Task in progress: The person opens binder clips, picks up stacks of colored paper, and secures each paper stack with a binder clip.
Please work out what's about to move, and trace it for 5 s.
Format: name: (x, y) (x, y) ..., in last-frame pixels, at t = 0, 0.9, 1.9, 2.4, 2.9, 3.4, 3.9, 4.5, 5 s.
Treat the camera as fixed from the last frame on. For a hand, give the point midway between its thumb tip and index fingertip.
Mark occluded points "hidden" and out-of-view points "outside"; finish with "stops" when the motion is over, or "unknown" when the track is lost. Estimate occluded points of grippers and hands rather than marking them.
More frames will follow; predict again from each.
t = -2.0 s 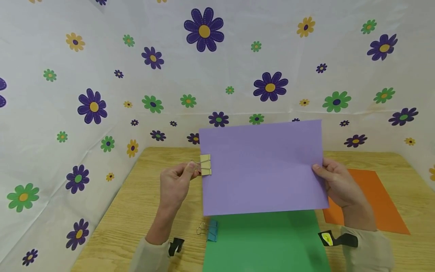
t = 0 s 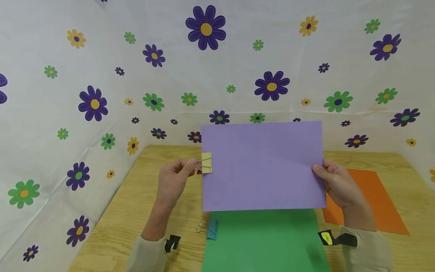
yellow binder clip: (207, 162) (207, 163) (207, 163) (208, 164) (211, 166) (209, 164) (209, 164) (213, 160) (217, 159)
left hand: (189, 164) (188, 165) (190, 163) (192, 164) (194, 164) (192, 164) (193, 162) (199, 157) (204, 154)

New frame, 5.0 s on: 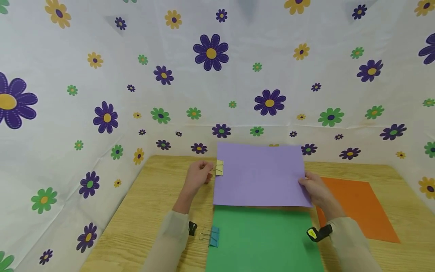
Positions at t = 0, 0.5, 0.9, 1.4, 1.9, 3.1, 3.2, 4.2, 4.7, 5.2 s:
purple paper stack: (261, 175) (262, 175) (261, 178) (261, 180) stops
yellow binder clip: (220, 168) (222, 168) (222, 171) (223, 173) stops
left hand: (207, 163) (209, 163) (210, 166) (211, 167) (212, 168) (211, 171) stops

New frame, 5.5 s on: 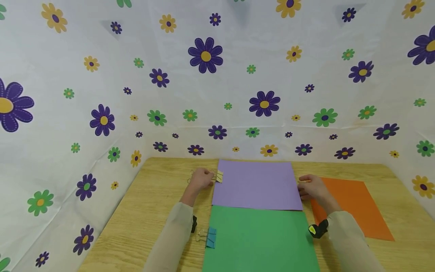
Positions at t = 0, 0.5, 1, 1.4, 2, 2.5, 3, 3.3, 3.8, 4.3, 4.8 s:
left hand: (207, 173) (206, 173) (205, 172) (202, 172) (208, 178) (209, 181) (207, 180) stops
right hand: (287, 179) (287, 179) (287, 180) (284, 184) (281, 189) (278, 191) (274, 193) (278, 190) (298, 182) (327, 184) (328, 188)

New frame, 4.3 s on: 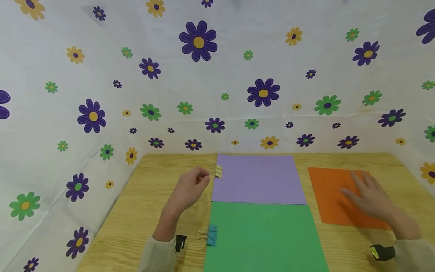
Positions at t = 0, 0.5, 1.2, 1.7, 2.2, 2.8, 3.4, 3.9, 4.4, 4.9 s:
left hand: (203, 174) (203, 175) (205, 176) (205, 176) (197, 171) (184, 162) (185, 166) (184, 164) (184, 163) (183, 170)
right hand: (331, 176) (331, 180) (329, 186) stops

